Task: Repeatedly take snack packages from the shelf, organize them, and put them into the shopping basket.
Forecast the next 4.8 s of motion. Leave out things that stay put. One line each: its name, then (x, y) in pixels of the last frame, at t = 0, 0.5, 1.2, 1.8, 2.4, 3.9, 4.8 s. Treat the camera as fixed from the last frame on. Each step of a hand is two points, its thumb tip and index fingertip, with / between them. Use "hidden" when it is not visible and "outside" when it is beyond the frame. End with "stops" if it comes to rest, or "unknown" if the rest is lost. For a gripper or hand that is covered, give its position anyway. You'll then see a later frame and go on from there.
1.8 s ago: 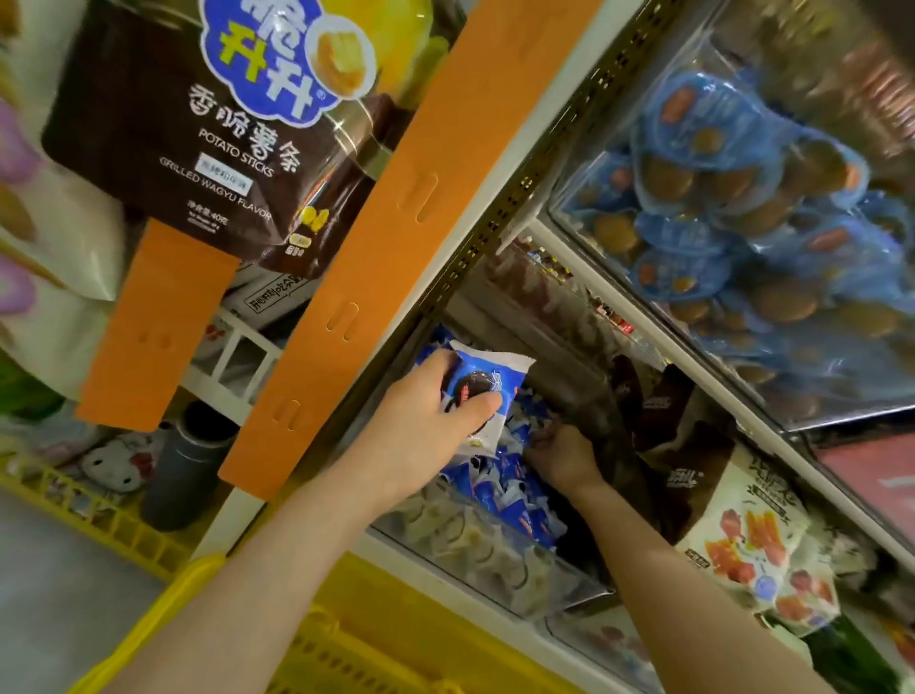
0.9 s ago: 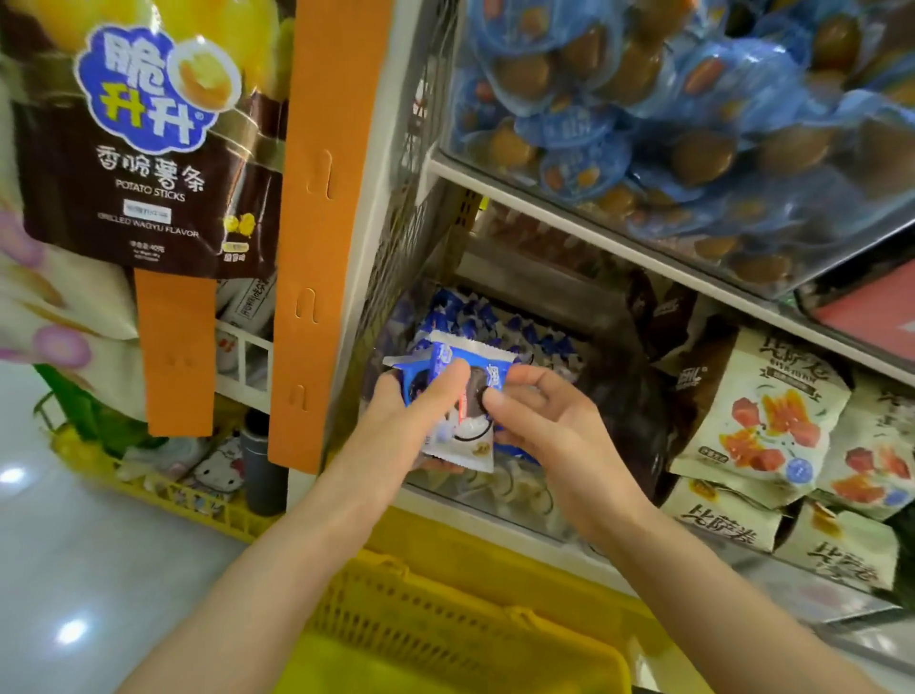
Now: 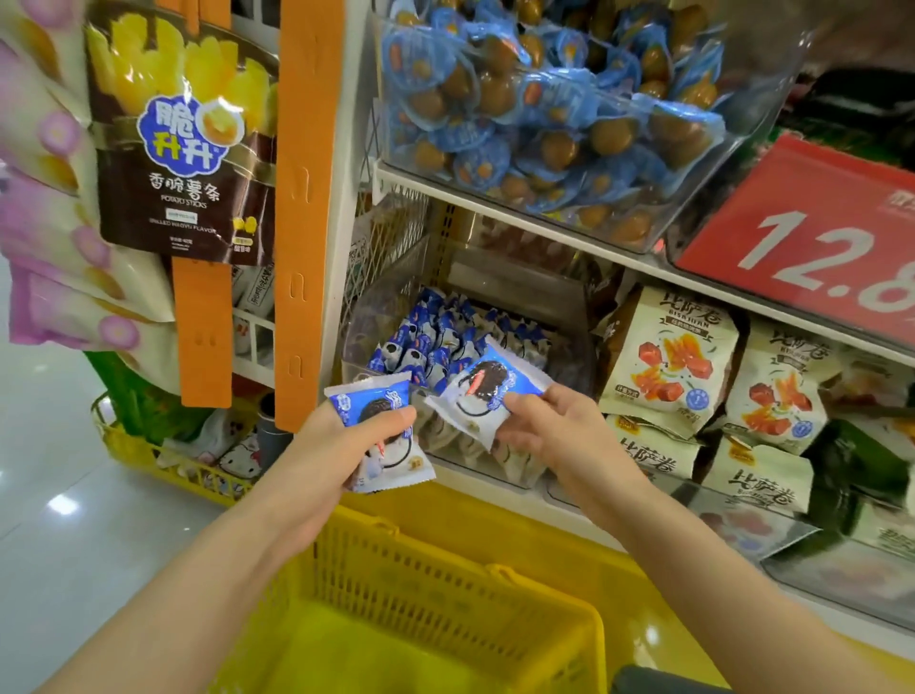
blue and white cookie packet: (489, 391) (528, 335) hidden hidden hidden hidden hidden
blue and white cookie packet: (380, 432) (412, 320) (375, 360) (376, 393) (405, 492) (414, 526) (408, 461)
left hand: (421, 408)/(421, 395) (436, 302)/(428, 279) (398, 338)/(391, 314) (385, 376)/(384, 346) (406, 446)/(408, 463) (422, 480)/(417, 497) (404, 460)/(414, 455)
right hand: (501, 392)/(498, 392) (530, 321)/(537, 313) (497, 343)/(509, 353) (437, 327)/(429, 330) (410, 463)/(413, 459) (420, 477)/(420, 483) (420, 480)/(416, 482)

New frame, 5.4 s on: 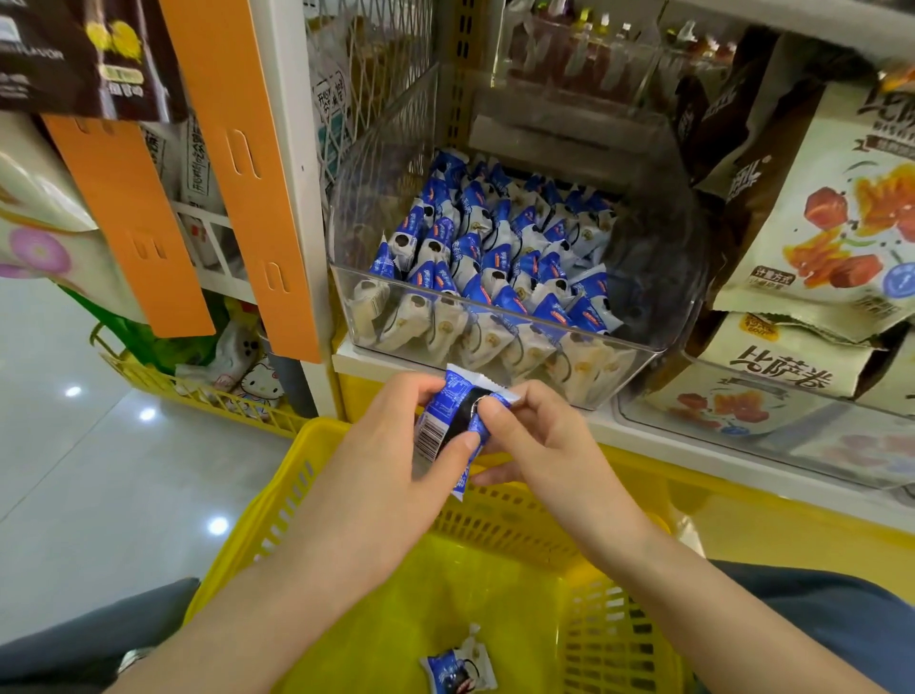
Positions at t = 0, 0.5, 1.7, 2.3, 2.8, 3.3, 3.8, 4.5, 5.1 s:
blue and white cookie packet: (456, 425) (460, 430) (504, 306) (590, 212) hidden hidden hidden hidden hidden
blue and white cookie packet: hidden hidden hidden hidden hidden hidden hidden (458, 303) (458, 466)
left hand: (477, 432)/(469, 383) (433, 414)/(454, 382) (492, 298)/(491, 263) (429, 273)/(439, 302) (431, 276)/(456, 304) (411, 271)/(432, 296) (415, 275)/(427, 293) (406, 287)/(405, 278) (456, 396)/(434, 433)
right hand: (475, 405)/(476, 412) (447, 433)/(461, 394) (512, 309)/(509, 276) (589, 199)/(612, 183) (569, 246)/(583, 252) (499, 167)/(500, 163) (450, 133)/(457, 163) (486, 238)/(480, 266) (457, 415)/(460, 411)

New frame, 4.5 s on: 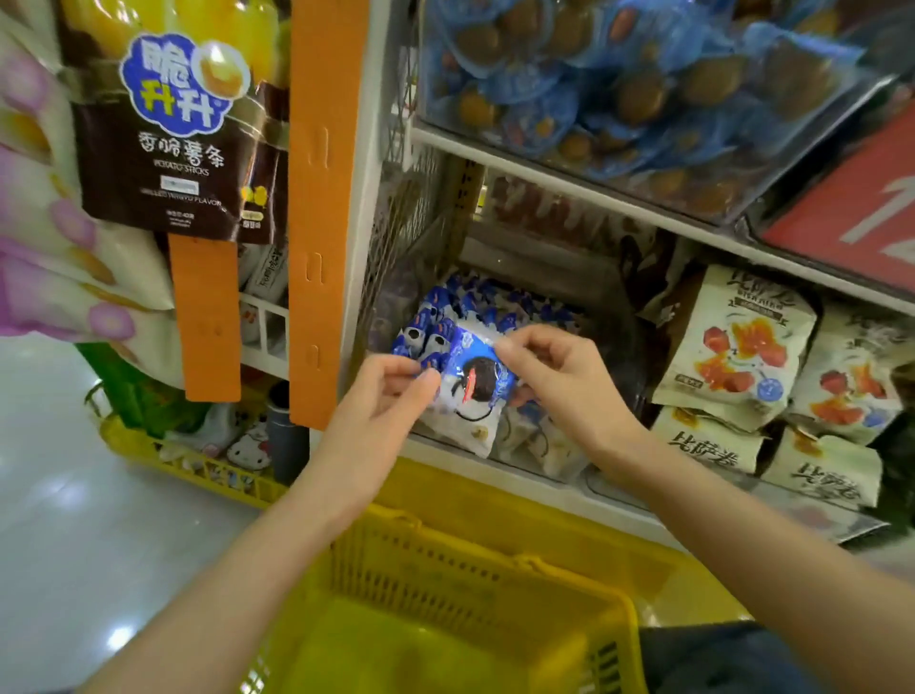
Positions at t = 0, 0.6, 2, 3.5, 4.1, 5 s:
blue and white cookie packet: (473, 386) (461, 521) (473, 524) (479, 503) (479, 489) (459, 463)
left hand: (441, 373)/(434, 366) (461, 462)/(443, 491) (473, 461)/(475, 492) (468, 482)/(482, 467) (470, 470)/(493, 463) (436, 443)/(452, 440)
right hand: (494, 342)/(491, 362) (460, 478)/(462, 475) (481, 473)/(480, 480) (480, 475)/(490, 476) (472, 477)/(484, 445) (474, 478)/(466, 455)

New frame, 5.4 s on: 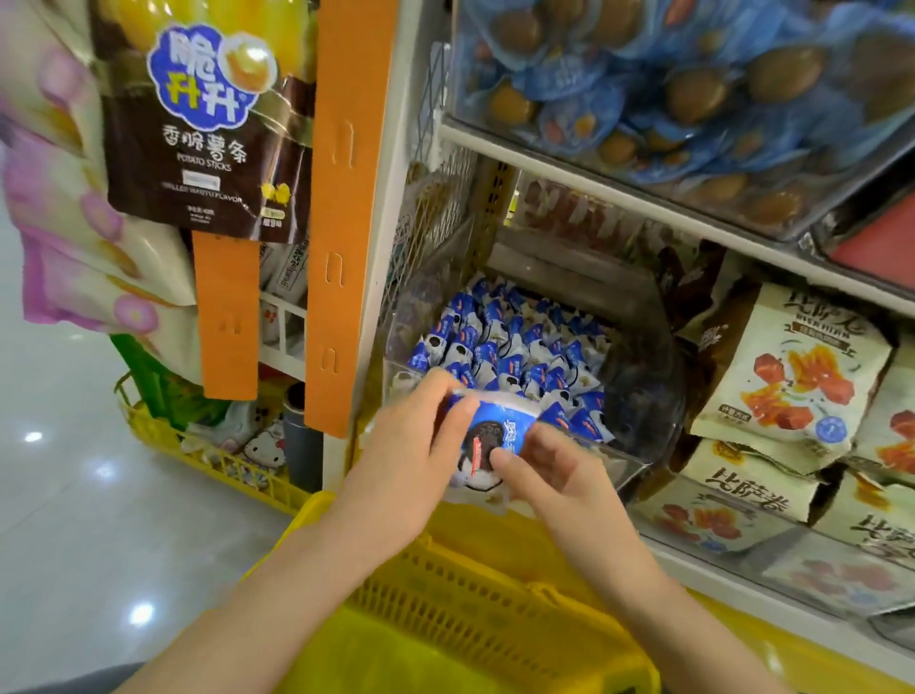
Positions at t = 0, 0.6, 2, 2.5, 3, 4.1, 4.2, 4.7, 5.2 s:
blue and white cookie packet: (489, 442) (489, 260) hidden hidden hidden hidden hidden hidden hidden
blue and white cookie packet: hidden hidden hidden (515, 274) (478, 480) (492, 476) (494, 493) (497, 530) (510, 530)
left hand: (477, 392)/(473, 412) (455, 378)/(450, 398) (454, 376)/(448, 392) (455, 370)/(468, 362) (454, 440)/(460, 451) (481, 444)/(490, 438) (489, 452)/(500, 454) (499, 471)/(498, 495) (495, 469)/(497, 486)
right hand: (486, 453)/(480, 446) (481, 249)/(496, 257) (488, 283)/(488, 300) (541, 252)/(530, 256) (502, 427)/(491, 449) (501, 517)/(510, 474) (485, 534)/(494, 483) (494, 498)/(496, 490) (518, 485)/(515, 487)

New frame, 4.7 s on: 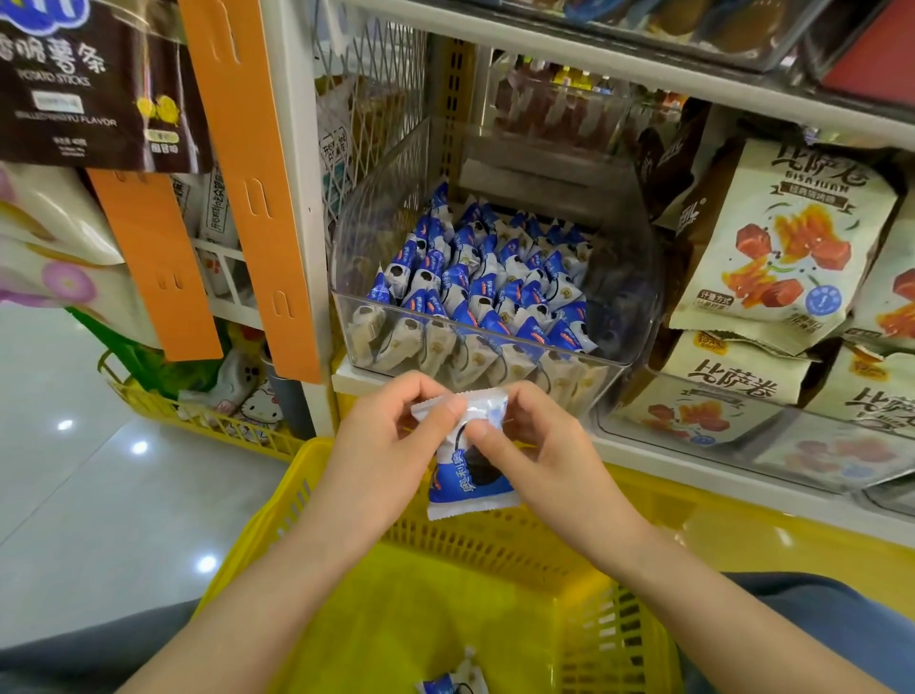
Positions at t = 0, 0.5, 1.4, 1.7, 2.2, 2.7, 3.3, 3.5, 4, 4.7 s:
blue and white cookie packet: (467, 452) (481, 451) (475, 414) (470, 418) (466, 437) (466, 433) (453, 422) (453, 398) (401, 322) (342, 266)
left hand: (464, 393)/(464, 418) (461, 392)/(464, 409) (469, 406)/(482, 384) (475, 424)/(464, 378) (464, 416)/(469, 399) (438, 397)/(459, 378) (460, 409)/(455, 381) (453, 379)/(451, 356) (396, 321)/(402, 300) (334, 257)/(338, 249)
right hand: (461, 422)/(464, 414) (483, 405)/(483, 408) (503, 381)/(488, 374) (483, 406)/(486, 408) (468, 418)/(479, 425) (462, 426)/(447, 397) (435, 466)/(455, 386) (467, 414)/(466, 379) (469, 300)/(450, 289) (469, 203)/(474, 225)

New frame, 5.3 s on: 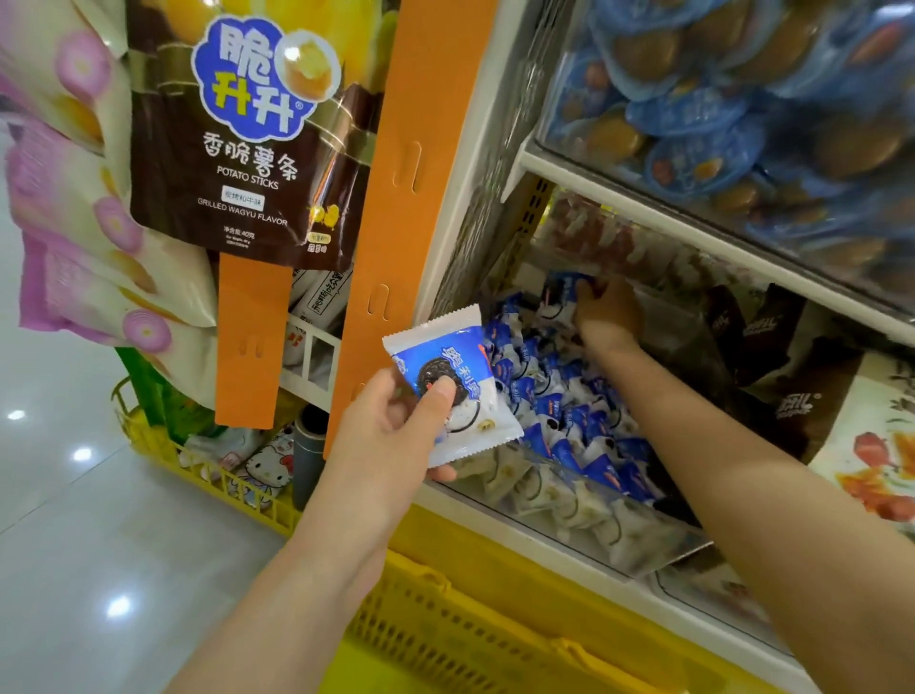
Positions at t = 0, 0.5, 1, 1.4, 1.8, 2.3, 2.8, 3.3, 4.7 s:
blue and white cookie packet: (452, 386) (458, 432) (481, 395) (535, 324) (538, 315) (513, 315) hidden hidden hidden
blue and white cookie packet: (563, 296) (514, 456) (481, 475) (443, 422) (445, 410) (456, 403) (470, 418) (520, 535) (523, 631)
left hand: (446, 374)/(454, 367) (469, 419)/(501, 425) (518, 466)/(512, 419) (477, 407)/(479, 386) (472, 394)/(470, 378) (480, 388)/(475, 376) (481, 413)/(491, 408) (535, 532)/(538, 495) (527, 543)/(519, 573)
right hand: (583, 277)/(579, 293) (527, 422)/(536, 445) (510, 428)/(477, 439) (553, 314)/(535, 328) (542, 305)/(541, 316) (506, 304)/(527, 325) (562, 284)/(548, 303) (551, 479)/(539, 491) (520, 606)/(534, 551)

